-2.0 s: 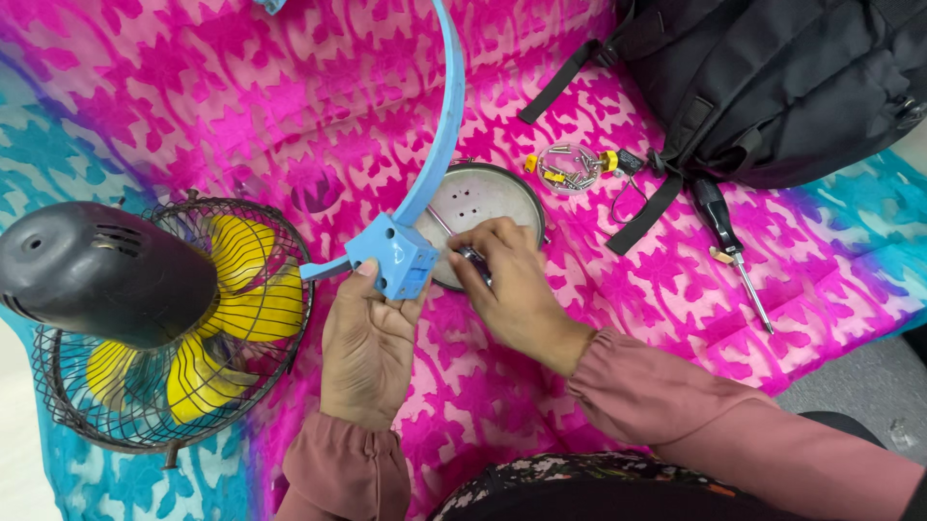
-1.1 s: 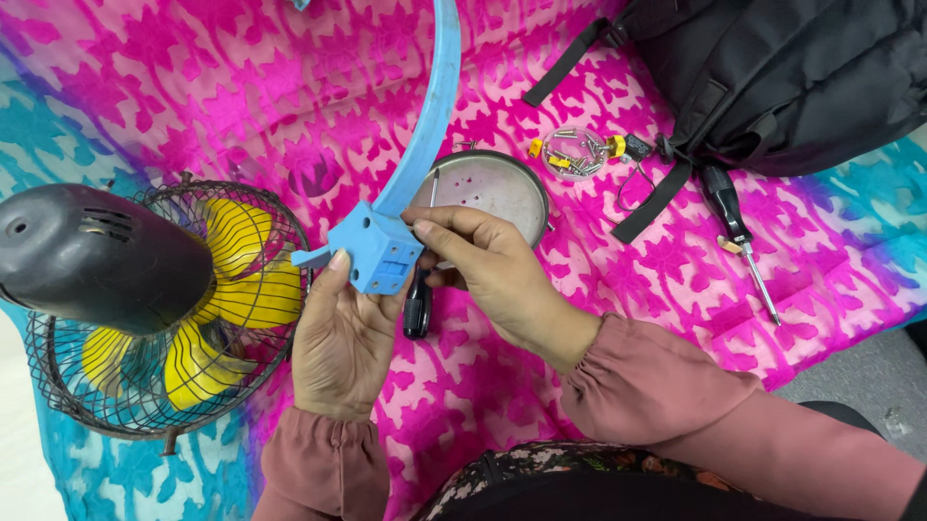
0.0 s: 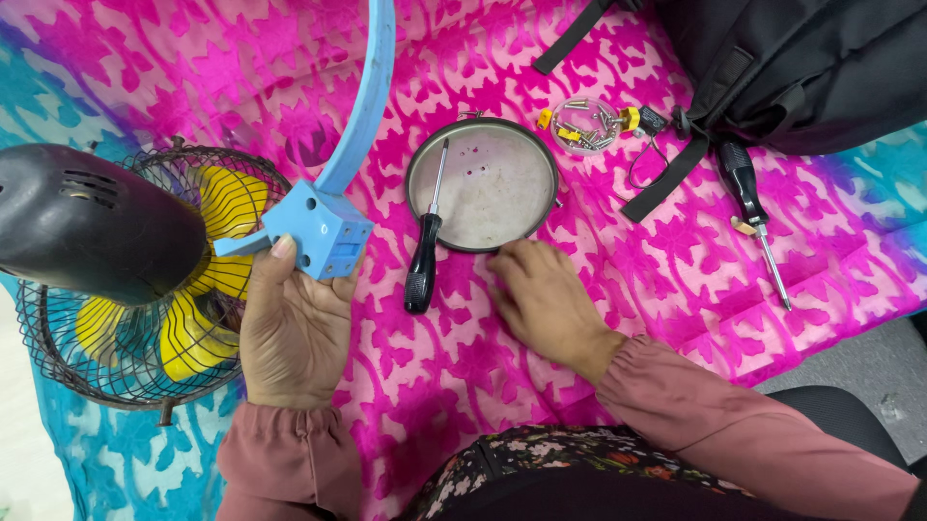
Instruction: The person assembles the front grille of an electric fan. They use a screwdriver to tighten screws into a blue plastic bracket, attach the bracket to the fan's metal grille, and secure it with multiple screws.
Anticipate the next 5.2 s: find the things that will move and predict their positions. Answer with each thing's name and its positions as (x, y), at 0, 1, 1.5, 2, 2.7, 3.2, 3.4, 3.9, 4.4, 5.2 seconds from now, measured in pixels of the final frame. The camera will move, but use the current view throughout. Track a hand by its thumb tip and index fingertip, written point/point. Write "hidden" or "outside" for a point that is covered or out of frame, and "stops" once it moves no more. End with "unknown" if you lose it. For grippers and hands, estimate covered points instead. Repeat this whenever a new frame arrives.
blue plastic bracket with curved arms: (319, 229) (321, 218) (351, 215) (355, 213) (362, 219) stops
small metal screw: hidden hidden hidden (424, 170) (400, 182) stops
left hand: (284, 242)/(298, 200) (280, 230)/(295, 192) (309, 229)/(338, 188) (312, 227)/(351, 190) (308, 232)/(351, 194) (306, 230)/(351, 189) (306, 230)/(356, 191) (308, 226)/(360, 192) (311, 223)/(363, 189) (314, 225)/(369, 185)
right hand: (494, 295)/(489, 258) (555, 167)/(548, 162) (547, 176)/(553, 170) (454, 192)/(435, 177) (425, 192)/(413, 161) (427, 189)/(408, 170) (432, 191)/(407, 171) (431, 191)/(410, 172) (433, 191)/(405, 167) (434, 169)/(403, 176)

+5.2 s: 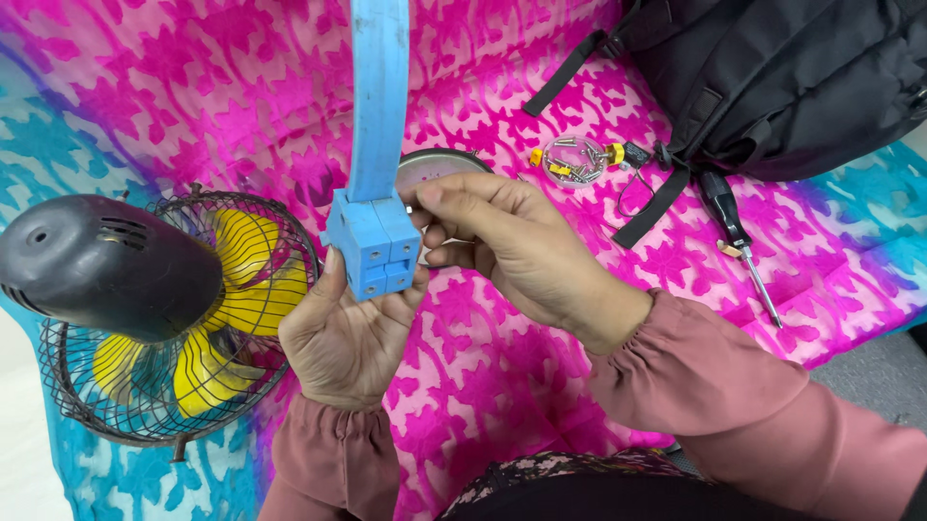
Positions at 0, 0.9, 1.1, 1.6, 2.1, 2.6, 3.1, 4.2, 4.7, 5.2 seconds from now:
blue plastic bracket with curved arms: (375, 242) (379, 242) (384, 242) (383, 246) (395, 242) (405, 247) (371, 244) (330, 231) (331, 229) (340, 222)
black-handled screwdriver: (385, 317) (385, 317) (385, 317) (385, 317) (385, 317) (385, 317) (385, 317) (385, 317) (361, 289) (404, 253)
left hand: (328, 247)/(377, 209) (328, 250)/(385, 214) (332, 247)/(393, 212) (335, 253)/(389, 214) (349, 252)/(385, 203) (365, 261)/(365, 199) (344, 255)/(318, 207) (311, 243)/(268, 218) (310, 241)/(266, 216) (323, 233)/(272, 207)
right hand: (438, 193)/(409, 200) (436, 201)/(411, 216) (433, 194)/(420, 220) (443, 203)/(419, 221) (444, 195)/(427, 230) (460, 174)/(427, 211) (513, 215)/(524, 212) (465, 351)/(461, 296) (381, 343)/(386, 317) (436, 243)/(433, 240)

